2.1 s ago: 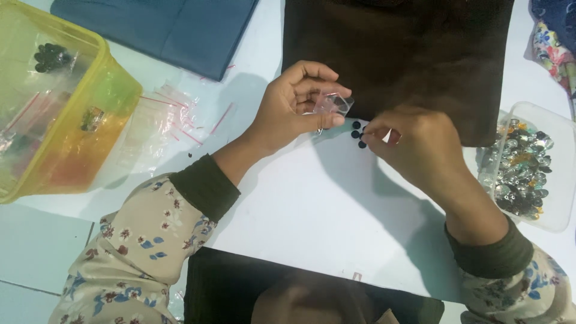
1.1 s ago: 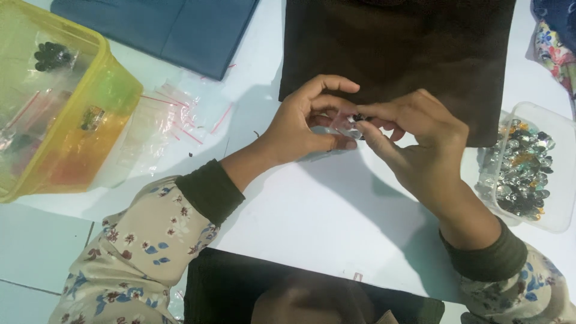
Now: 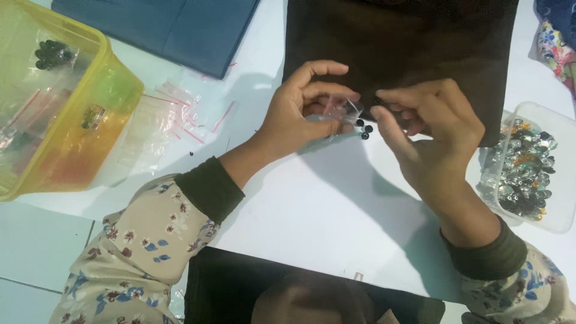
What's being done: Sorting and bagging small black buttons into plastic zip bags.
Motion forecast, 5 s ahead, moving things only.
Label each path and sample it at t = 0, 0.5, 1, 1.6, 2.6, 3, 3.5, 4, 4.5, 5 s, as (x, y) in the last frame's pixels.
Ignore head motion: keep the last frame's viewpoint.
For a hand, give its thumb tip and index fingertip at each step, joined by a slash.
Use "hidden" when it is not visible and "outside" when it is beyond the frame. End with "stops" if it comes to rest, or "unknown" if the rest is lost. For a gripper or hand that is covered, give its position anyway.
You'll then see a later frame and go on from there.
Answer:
small clear zip bag: (340, 115) (333, 106) (332, 106) (339, 113) (346, 111) (343, 107) (354, 104) (349, 122) (318, 118) (211, 144)
left hand: (355, 131)/(344, 73) (347, 118)/(336, 66) (346, 117)/(334, 65) (353, 127)/(343, 70) (358, 131)/(352, 66) (356, 125)/(350, 63) (362, 127)/(359, 60) (356, 135)/(362, 71) (329, 118)/(324, 86) (203, 118)/(213, 119)
right hand: (376, 103)/(383, 95) (373, 132)/(364, 121) (370, 132)/(366, 127) (376, 110)/(378, 106) (370, 94)/(376, 81) (360, 119)/(361, 112) (372, 95)/(377, 78) (361, 129)/(361, 118) (331, 106)/(331, 98) (229, 115)/(224, 107)

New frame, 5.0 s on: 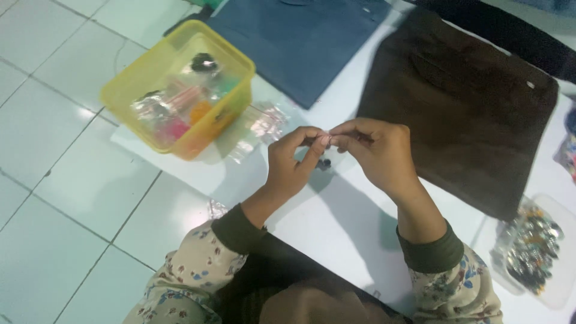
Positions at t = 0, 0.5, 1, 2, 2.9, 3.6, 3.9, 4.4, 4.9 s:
small clear zip bag: (324, 155) (238, 153) (182, 68) (190, 59) (192, 60) hidden hidden hidden hidden
left hand: (324, 137)/(326, 139) (239, 124)/(238, 132) (169, 19)/(176, 31) (188, 81)/(182, 67) (178, 73)/(185, 50) (478, 212)/(492, 212) (531, 236)/(545, 239) (530, 275)/(526, 263) (525, 259)/(528, 262)
right hand: (335, 139)/(333, 133) (255, 137)/(256, 133) (196, 56)/(202, 42) (196, 42)/(198, 42) (258, 69)/(241, 53) (540, 222)/(541, 204) outside (568, 286)/(543, 274) (562, 281)/(549, 273)

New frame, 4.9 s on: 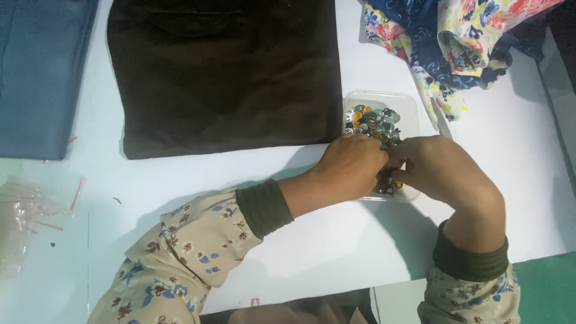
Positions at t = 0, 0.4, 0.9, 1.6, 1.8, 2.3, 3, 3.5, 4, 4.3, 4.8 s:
small black button: hidden (347, 166) (224, 176) (204, 166) stops
small black button: hidden hidden (240, 179) (211, 165) (216, 163) stops
left hand: (368, 171)/(373, 170) (341, 173)/(343, 163) (211, 185)/(207, 181) (185, 175)/(182, 172) (187, 180)/(182, 177) (316, 201)/(324, 200) (343, 175)/(356, 185) (349, 175)/(356, 184) (350, 162)/(349, 168) (251, 174)/(251, 171) (188, 186)/(183, 182)
right hand: (401, 174)/(390, 172) (371, 147)/(371, 135) (232, 187)/(224, 178) (208, 172)/(197, 167) (213, 176)/(201, 171) (351, 169)/(343, 159) (390, 174)/(383, 177) (393, 175)/(377, 170) (379, 147)/(371, 139) (294, 175)/(301, 165) (210, 181)/(206, 177)

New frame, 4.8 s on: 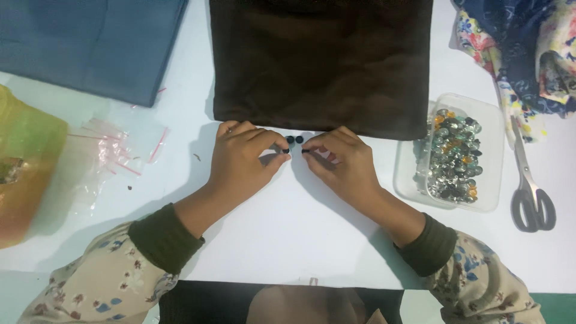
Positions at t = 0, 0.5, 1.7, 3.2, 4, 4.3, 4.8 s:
small black button: hidden hidden hidden hidden (327, 164) (291, 160) (289, 153)
small black button: hidden hidden hidden hidden (345, 174) (305, 160) (299, 154)
left hand: (282, 154)/(284, 149) (286, 150)/(284, 148) (448, 183)/(454, 198) (423, 170)/(424, 173) (325, 171)/(322, 166) (282, 165)/(283, 163) (279, 161)/(278, 159)
right hand: (307, 153)/(307, 148) (303, 145)/(298, 141) (468, 197)/(481, 197) (459, 187)/(450, 185) (349, 180)/(350, 172) (311, 164)/(311, 157) (307, 158)/(308, 154)

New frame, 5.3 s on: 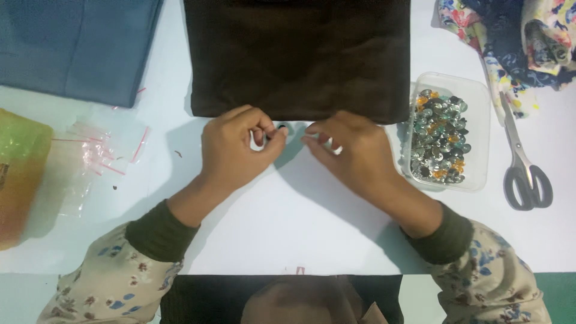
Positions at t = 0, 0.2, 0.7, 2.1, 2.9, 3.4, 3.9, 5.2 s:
small black button: hidden hidden hidden hidden (295, 163) (276, 156) (280, 152) (280, 152)
left hand: (282, 130)/(269, 137) (331, 150)/(329, 150) (446, 141)/(453, 147) (465, 129)/(454, 126) (264, 165)/(259, 162) (261, 162)/(257, 161) (221, 164)/(205, 162) (62, 201)/(61, 203)
right hand: (310, 138)/(309, 132) (378, 112)/(375, 100) (470, 145)/(459, 140) (461, 143)/(467, 132) (298, 164)/(293, 161) (280, 155)/(281, 155) (260, 176)/(263, 174) (81, 178)/(84, 173)

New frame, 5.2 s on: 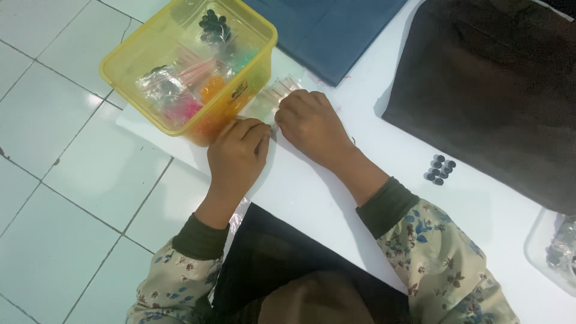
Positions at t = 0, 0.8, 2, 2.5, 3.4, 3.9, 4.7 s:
small clear zip bag: hidden (283, 97) (328, 118) (464, 123) (465, 135) (448, 150) (453, 142)
left hand: (266, 130)/(265, 131) (272, 122)/(263, 120) (303, 129)/(300, 128) (478, 152)/(455, 115) (473, 131)/(463, 126) (478, 165)/(433, 144) (462, 157)/(471, 118)
right hand: (280, 119)/(282, 117) (292, 106)/(294, 108) (337, 149)/(336, 100) (486, 121)/(477, 121) (489, 129)/(517, 102) (458, 150)/(466, 147) (467, 145)/(470, 145)

